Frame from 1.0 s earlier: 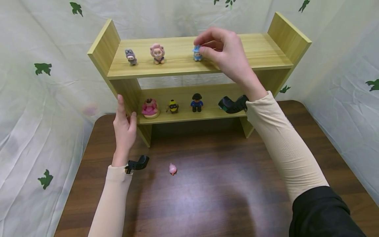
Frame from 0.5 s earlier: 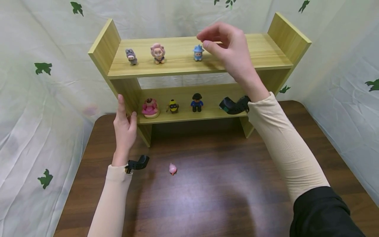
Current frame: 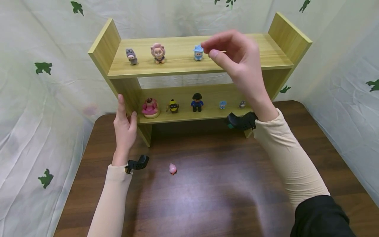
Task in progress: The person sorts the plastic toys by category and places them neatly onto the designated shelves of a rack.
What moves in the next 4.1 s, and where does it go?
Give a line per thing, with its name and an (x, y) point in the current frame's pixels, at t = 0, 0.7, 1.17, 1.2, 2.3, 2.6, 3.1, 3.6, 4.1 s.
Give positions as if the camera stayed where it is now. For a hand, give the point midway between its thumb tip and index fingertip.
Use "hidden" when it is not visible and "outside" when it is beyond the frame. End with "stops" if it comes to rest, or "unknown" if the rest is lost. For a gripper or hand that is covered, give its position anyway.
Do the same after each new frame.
pink duck toy: (173, 169) (173, 169) (173, 169) (173, 169) (173, 170) (174, 169) (176, 167) (180, 162) (184, 154)
right hand: (204, 49) (188, 124) (178, 152) (177, 153) (164, 169) (167, 169) (168, 166) (172, 162) (176, 152)

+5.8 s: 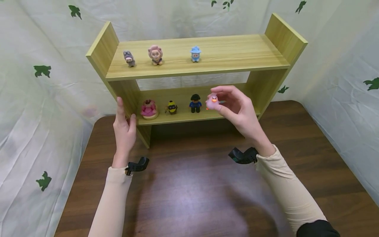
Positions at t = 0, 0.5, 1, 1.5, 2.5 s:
pink duck toy: (213, 102) (222, 82) (236, 55) (243, 45) hidden
right hand: (206, 100) (217, 79) (233, 52) (238, 41) unknown

